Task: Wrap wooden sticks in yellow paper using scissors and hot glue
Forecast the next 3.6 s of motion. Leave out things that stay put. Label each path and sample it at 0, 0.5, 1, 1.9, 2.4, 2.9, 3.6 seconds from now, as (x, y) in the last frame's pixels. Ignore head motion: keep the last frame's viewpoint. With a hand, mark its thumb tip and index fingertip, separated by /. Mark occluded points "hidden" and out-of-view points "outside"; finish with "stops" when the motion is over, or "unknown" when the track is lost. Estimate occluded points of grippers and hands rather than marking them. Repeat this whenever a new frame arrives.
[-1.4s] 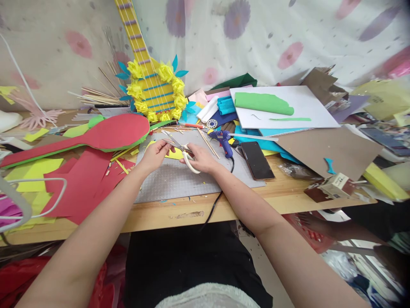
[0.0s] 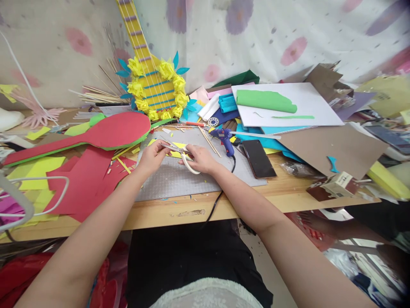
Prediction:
white-handled scissors: (179, 151) (179, 151) (181, 152) (180, 151) (180, 150) (192, 142) (186, 134)
left hand: (171, 149)/(170, 147) (171, 147)/(171, 148) (169, 148)/(172, 152) (169, 149)/(170, 147) (169, 147)/(169, 147) (171, 145)/(171, 149) (191, 162)/(181, 139)
right hand: (179, 162)/(185, 155) (179, 160)/(187, 156) (180, 162)/(187, 156) (179, 162)/(185, 156) (178, 158)/(186, 154) (190, 147)/(197, 145) (189, 144)/(189, 142)

